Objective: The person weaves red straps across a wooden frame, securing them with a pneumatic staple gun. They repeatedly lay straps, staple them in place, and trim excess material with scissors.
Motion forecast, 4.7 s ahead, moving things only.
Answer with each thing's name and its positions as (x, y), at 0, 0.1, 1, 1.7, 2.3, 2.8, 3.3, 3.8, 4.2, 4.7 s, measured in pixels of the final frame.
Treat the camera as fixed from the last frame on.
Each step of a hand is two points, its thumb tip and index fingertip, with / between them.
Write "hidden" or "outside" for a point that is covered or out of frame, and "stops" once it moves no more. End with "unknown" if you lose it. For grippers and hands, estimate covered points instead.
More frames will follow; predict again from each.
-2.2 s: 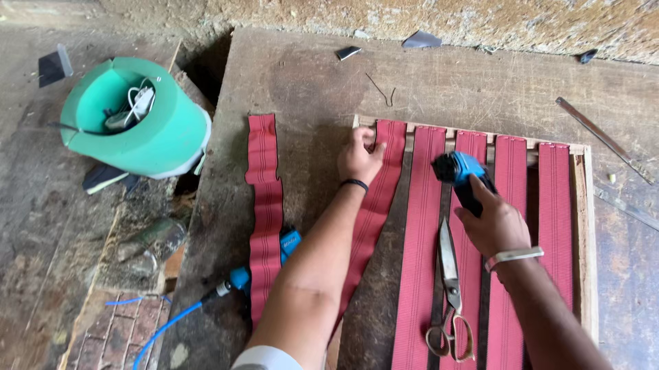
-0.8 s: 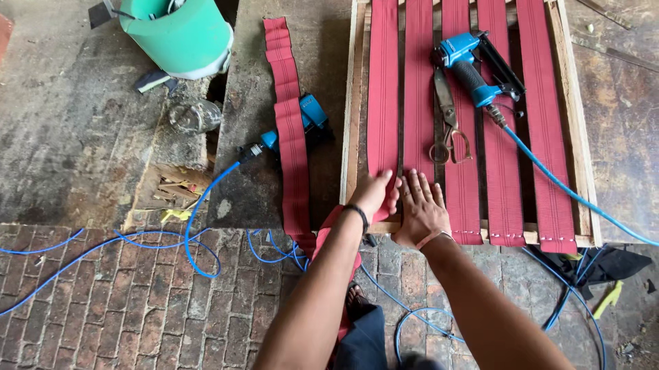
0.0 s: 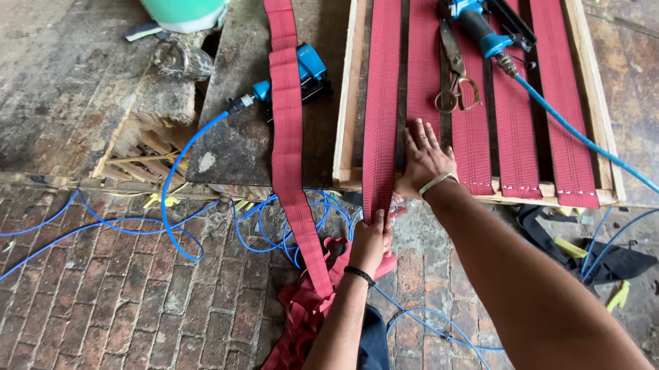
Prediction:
blue pneumatic staple gun: (484, 23) (484, 23) (484, 23) (492, 15) (418, 196) (402, 187) (383, 185) (407, 180) (397, 178) (434, 181)
long red webbing strap: (381, 118) (379, 116) (380, 90) (384, 89) (392, 113) (395, 114) stops
left hand: (380, 210)/(386, 228) (378, 212)/(384, 231) (373, 208)/(370, 201) (380, 203)/(380, 201) (385, 201)/(385, 206) (387, 200)/(389, 201) (389, 197)/(392, 203) (390, 201)/(395, 205) (391, 201)/(395, 203) (391, 202)/(398, 212)
right hand: (394, 183)/(407, 124) (395, 184)/(407, 125) (366, 159)/(380, 112) (499, 54)/(537, 26) (402, 216)/(413, 229) (389, 209)/(402, 224) (371, 211)/(390, 220) (390, 203)/(402, 218) (382, 204)/(394, 214) (420, 204)/(433, 205)

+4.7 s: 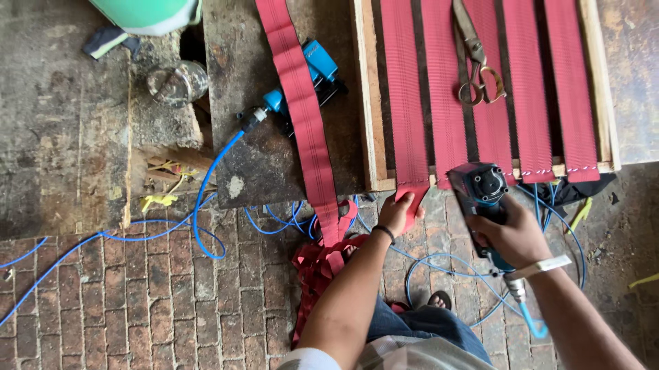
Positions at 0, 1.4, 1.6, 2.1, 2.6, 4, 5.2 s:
blue pneumatic staple gun: (482, 199) (540, 83) stops
large brass-handled scissors: (476, 56) (464, 59) (472, 107) (497, 173) (435, 184) (408, 162) (300, 70)
long red webbing strap: (406, 103) (421, 153) (418, 155) (421, 165) (419, 169) (333, 151) (270, 109)
left hand: (411, 192)/(416, 199) (406, 201)/(396, 205) (407, 202)/(396, 206) (408, 202)/(399, 208) (405, 203)/(400, 212) (276, 85)/(277, 86) (269, 94)/(268, 92)
right hand: (469, 220)/(477, 217) (461, 96)/(465, 85) (482, 136)/(482, 148) (536, 181)/(532, 183) (480, 197)/(474, 190) (449, 180)/(458, 170) (346, 86)/(346, 81)

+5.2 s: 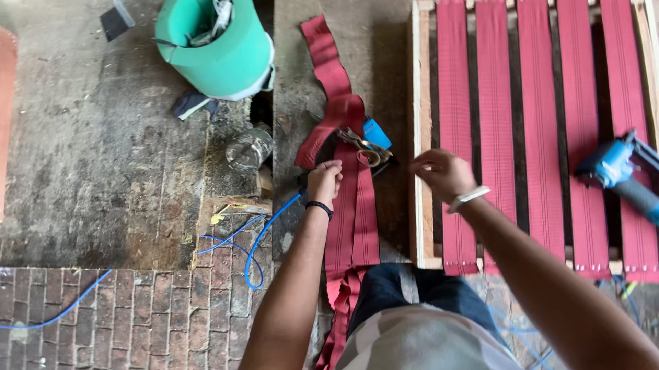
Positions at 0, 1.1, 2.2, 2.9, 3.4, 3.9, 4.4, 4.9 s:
blue pneumatic staple gun: (624, 173) outside outside outside outside (655, 299) (624, 283) (624, 223)
long red webbing strap: (340, 185) (362, 187) stops
left hand: (339, 165)/(338, 162) (637, 275)/(652, 252) (616, 269)/(618, 251) (599, 257)/(600, 259) (591, 256)/(592, 249) (580, 256)/(576, 248) (564, 243)/(579, 244) (584, 248)/(588, 213)
right hand: (414, 169)/(414, 164) outside outside outside (653, 301)/outside (644, 307)/outside (621, 294)/(634, 314) (628, 235)/(624, 232)

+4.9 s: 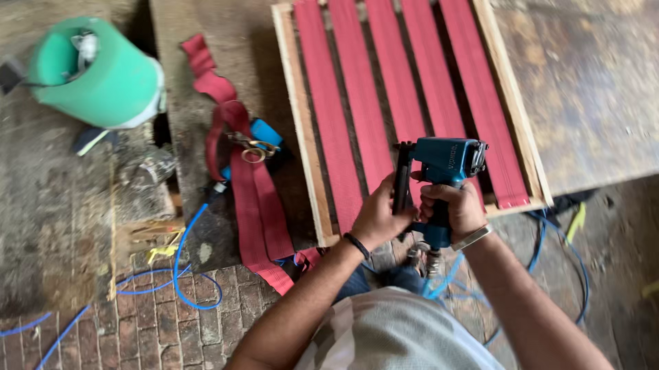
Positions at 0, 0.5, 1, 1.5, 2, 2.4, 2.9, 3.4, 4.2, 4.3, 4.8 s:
blue pneumatic staple gun: (439, 177) (319, 133) (312, 134) (320, 130) (308, 134) (300, 146) (466, 213) (538, 238) (534, 254) (529, 259) (567, 261)
silver strip of staples: hidden hidden hidden hidden hidden (188, 137) (434, 213) hidden hidden hidden hidden
left hand: (406, 207)/(403, 175) (254, 197)/(248, 192) (12, 99)/(7, 90) (21, 61)/(23, 59) outside (169, 126)/(166, 117) (433, 210)/(422, 176) (436, 243)/(448, 237) (477, 270)/(478, 259) (485, 279)/(486, 264) (484, 307)/(475, 299)
right hand: (425, 190)/(426, 187) (314, 140)/(311, 137) (311, 141)/(304, 140) (313, 145)/(310, 144) (307, 143)/(302, 143) (306, 152)/(290, 144) (481, 231)/(453, 206) (548, 248)/(528, 218) (542, 270)/(517, 246) (536, 275)/(505, 252) (573, 273)/(551, 250)

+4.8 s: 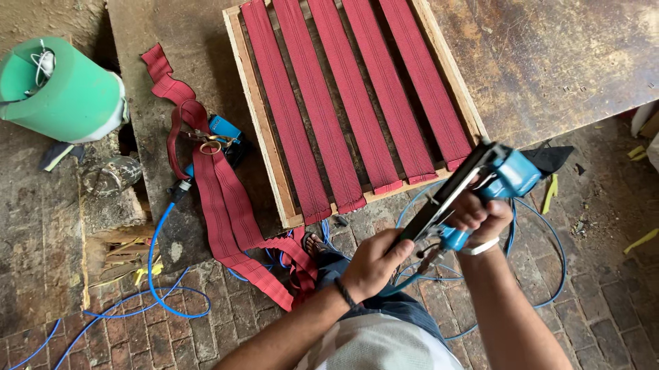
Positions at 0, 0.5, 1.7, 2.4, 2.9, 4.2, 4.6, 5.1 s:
blue pneumatic staple gun: (480, 191) (439, 198) (418, 193) (387, 208) (363, 206) (304, 223) (305, 228) (432, 230)
wooden frame with red straps: (352, 99) (352, 99) (352, 99) (352, 99) (352, 99) (352, 99) (352, 99) (365, 117)
left hand: (408, 242)/(411, 243) (394, 209)/(418, 209) (375, 209)/(378, 184) (362, 205)/(352, 201) (344, 200)/(340, 196) (278, 215)/(280, 209) (275, 216)/(277, 210) (309, 202)/(293, 180)
right hand: (491, 205)/(470, 187) (453, 213)/(425, 199) (424, 219)/(422, 213) (399, 237)/(398, 229) (378, 234)/(379, 228) (333, 252)/(343, 251) (335, 257)/(344, 257) (426, 253)/(430, 259)

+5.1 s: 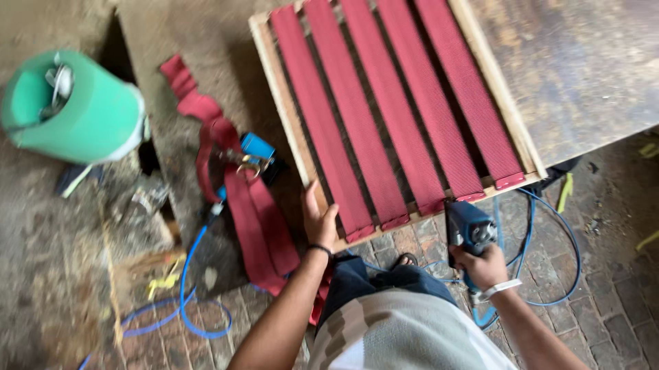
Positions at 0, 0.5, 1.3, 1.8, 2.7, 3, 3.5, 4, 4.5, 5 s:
blue pneumatic staple gun: (472, 234) (567, 112) (602, 52) (598, 17) (571, 53) hidden hidden hidden hidden hidden
large brass-handled scissors: (245, 162) (245, 162) (245, 162) (245, 162) (245, 162) (236, 182) (274, 181) (249, 109) (247, 119) (247, 119)
wooden frame with red straps: (391, 111) (463, 59) (449, 70) (419, 95) (399, 94) stops
long red webbing strap: (241, 206) (241, 206) (241, 206) (241, 206) (241, 206) (216, 199) (208, 184) (176, 188) (224, 183) (216, 168)
left hand: (335, 202)/(318, 179) (435, 198)/(436, 175) (458, 171)/(428, 148) (494, 179)/(462, 169) (291, 230)/(284, 230) (237, 224)/(226, 222) (156, 154)/(128, 154) (154, 199)/(128, 195) (187, 147)/(141, 148) (255, 200)/(234, 186)
right hand: (455, 251)/(459, 257) (531, 134)/(555, 131) (551, 99)/(570, 65) (543, 56)/(550, 33) (363, 180)/(352, 171) (256, 192)/(255, 183) (310, 177)/(309, 185) (270, 128)/(272, 123) (299, 197)/(295, 187) (267, 192)/(268, 173)

